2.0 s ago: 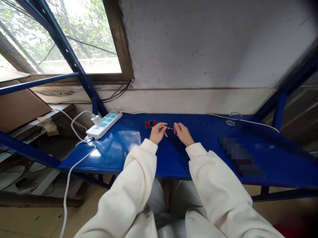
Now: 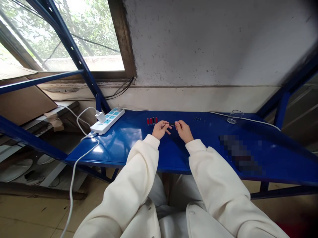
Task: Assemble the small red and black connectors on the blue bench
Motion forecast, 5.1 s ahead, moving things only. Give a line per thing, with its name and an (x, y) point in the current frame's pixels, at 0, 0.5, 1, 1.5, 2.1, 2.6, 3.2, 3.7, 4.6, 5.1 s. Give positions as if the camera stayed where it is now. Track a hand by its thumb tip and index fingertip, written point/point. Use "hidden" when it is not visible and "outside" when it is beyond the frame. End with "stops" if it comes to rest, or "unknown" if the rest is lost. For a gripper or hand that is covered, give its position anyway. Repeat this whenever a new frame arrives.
black connector housing: (171, 124) (170, 124) (170, 124) (170, 123) (169, 124) (170, 123) (171, 124) (169, 124) (168, 123) (158, 122)
left hand: (170, 123)/(168, 124) (168, 123)/(167, 129) (168, 122)/(167, 125) (167, 123)/(168, 125) (165, 121)/(165, 129) (168, 122)/(168, 123) (168, 123)/(169, 124) (165, 122)/(165, 127) (164, 120)/(165, 125) (162, 119)/(163, 123)

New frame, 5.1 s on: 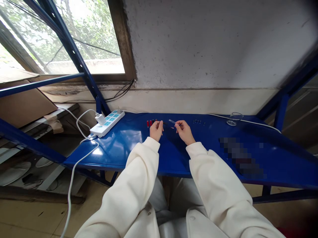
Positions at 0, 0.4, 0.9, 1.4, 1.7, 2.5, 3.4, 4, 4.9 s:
black connector housing: (158, 124) (166, 127) (167, 128) (179, 125) (178, 120) (175, 118) stops
clear plastic insert: (172, 122) (171, 124) (172, 126) hidden hidden hidden (179, 117) stops
left hand: (162, 121)/(163, 125) (169, 125)/(169, 128) (170, 127)/(169, 128) (169, 127)/(169, 128) (172, 131)/(172, 132) (173, 133)/(173, 135) (173, 133)/(173, 135) (152, 121)/(154, 124) (148, 121)/(150, 124)
right hand: (176, 125)/(176, 124) (171, 130)/(171, 129) (169, 132)/(171, 133) (175, 125)/(177, 127) (177, 122)/(179, 123) (176, 121)/(177, 121) (179, 122)/(178, 121) (176, 122)/(177, 123) (156, 126)/(157, 125)

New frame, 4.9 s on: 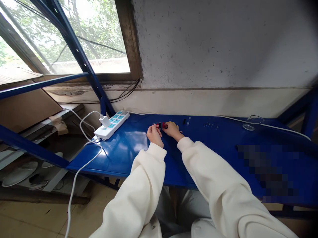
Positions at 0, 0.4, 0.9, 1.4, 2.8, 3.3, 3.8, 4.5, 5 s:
red connector housing: (166, 126) (171, 123) (181, 130) (183, 131) (180, 133) (177, 135) (178, 134) (179, 134) (190, 127)
clear plastic insert: hidden hidden hidden hidden (176, 127) (179, 129) (181, 131) hidden hidden
left hand: (155, 125)/(157, 127) (169, 127)/(169, 128) (178, 129)/(177, 129) (181, 131)/(179, 129) (178, 127)/(177, 130) (178, 128)/(177, 131) (178, 129)/(179, 130) (178, 129)/(176, 131) (174, 129)/(175, 133)
right hand: (163, 129)/(164, 128) (171, 128)/(172, 128) (185, 131)/(184, 129) (188, 128)/(188, 136) (183, 131)/(182, 134) (179, 135)/(180, 139) (178, 136)/(178, 139) (177, 137)/(177, 138) (188, 129)/(189, 130)

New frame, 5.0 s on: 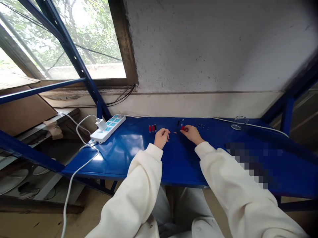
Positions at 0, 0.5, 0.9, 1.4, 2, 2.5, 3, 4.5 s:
red connector housing: (184, 128) (181, 124) stops
black connector housing: (156, 128) (156, 128) (156, 128) (156, 128) (156, 128) (156, 128) hidden (170, 129)
left hand: (169, 130)/(170, 134) (170, 132)/(172, 135) (170, 131)/(172, 135) (171, 132)/(172, 135) (171, 132)/(172, 136) (170, 135)/(171, 136) (163, 131)/(155, 121) (171, 130)/(171, 128)
right hand: (181, 131)/(183, 131) (180, 127)/(182, 128) (179, 127)/(180, 127) (180, 128)/(181, 128) (182, 127)/(183, 129) (182, 128)/(184, 126) (177, 130)/(175, 131) (178, 128)/(177, 136)

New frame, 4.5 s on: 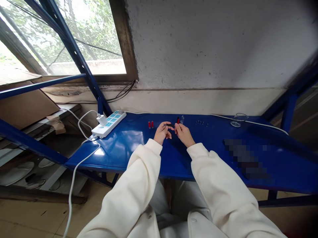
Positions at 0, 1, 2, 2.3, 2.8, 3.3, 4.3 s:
black connector housing: (169, 125) (169, 124) (164, 126) (165, 126) (160, 123) (162, 124) (174, 123)
clear plastic insert: hidden hidden hidden hidden (174, 125) (188, 123) (182, 122)
left hand: (170, 125)/(170, 124) (166, 122)/(167, 124) (170, 125)/(168, 125) (169, 124)/(167, 125) (164, 122)/(162, 123) (166, 123)/(164, 125) (176, 125)/(176, 125)
right hand: (177, 124)/(176, 132) (175, 127)/(173, 125) (172, 129)/(170, 128) (171, 130)/(170, 129) (176, 131)/(176, 130) (185, 127)/(186, 127) (182, 125)/(183, 126)

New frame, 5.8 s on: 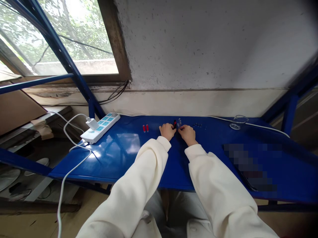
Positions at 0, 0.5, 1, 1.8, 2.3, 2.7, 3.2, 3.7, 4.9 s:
red connector housing: (147, 128) (147, 128) (154, 128) (166, 128) (167, 129) (167, 130) (165, 129) stops
left hand: (176, 129)/(174, 129) (164, 129)/(160, 119) (153, 131)/(145, 120) (163, 126)/(165, 126) (164, 127)/(166, 128) (163, 128)/(165, 128) (161, 127)/(163, 127) (165, 128)/(166, 126) (164, 128)/(164, 129)
right hand: (179, 130)/(180, 130) (180, 129)/(183, 132) (175, 130)/(179, 138) (172, 128)/(174, 135) (172, 128)/(172, 135) (171, 129)/(171, 134) (170, 131)/(169, 129) (170, 131)/(168, 129) (181, 134)/(182, 133)

